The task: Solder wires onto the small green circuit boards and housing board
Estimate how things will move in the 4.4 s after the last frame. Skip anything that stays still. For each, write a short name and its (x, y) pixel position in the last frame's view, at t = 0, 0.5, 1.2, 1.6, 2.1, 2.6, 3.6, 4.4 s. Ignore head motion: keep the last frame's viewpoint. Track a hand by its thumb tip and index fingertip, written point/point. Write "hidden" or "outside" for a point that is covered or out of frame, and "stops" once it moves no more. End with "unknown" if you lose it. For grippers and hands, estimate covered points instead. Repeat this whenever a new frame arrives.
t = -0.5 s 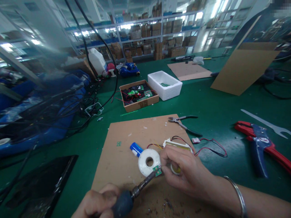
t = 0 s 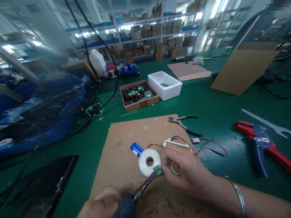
blue-handled soldering iron: hidden hidden (146, 167) (146, 168) (145, 169) (136, 173) (124, 162) (134, 151)
small green circuit board: (157, 170) (158, 170) (157, 167) (159, 169) (158, 170) (159, 171) (159, 171) (154, 161)
white solder spool: (150, 162) (151, 163) (153, 164) (153, 165) (153, 166) (152, 169) (151, 170) (150, 163)
white and yellow housing with circuit board and wires: (177, 148) (177, 148) (177, 154) (176, 144) stops
right hand: (167, 167)/(166, 169) (167, 160)/(168, 165) (193, 176)/(192, 184) (194, 166)/(185, 166) (212, 209)/(216, 215) (192, 166)/(191, 170) (172, 153)/(169, 155) (163, 152)/(163, 156)

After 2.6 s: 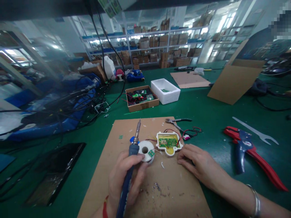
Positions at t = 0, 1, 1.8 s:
blue-handled soldering iron: (133, 153) (125, 143) (133, 140)
left hand: (141, 163)/(141, 158) (135, 153)/(135, 151) (144, 152)/(141, 148)
right hand: (181, 159)/(179, 163) (162, 140)/(160, 143) (157, 143)/(156, 146)

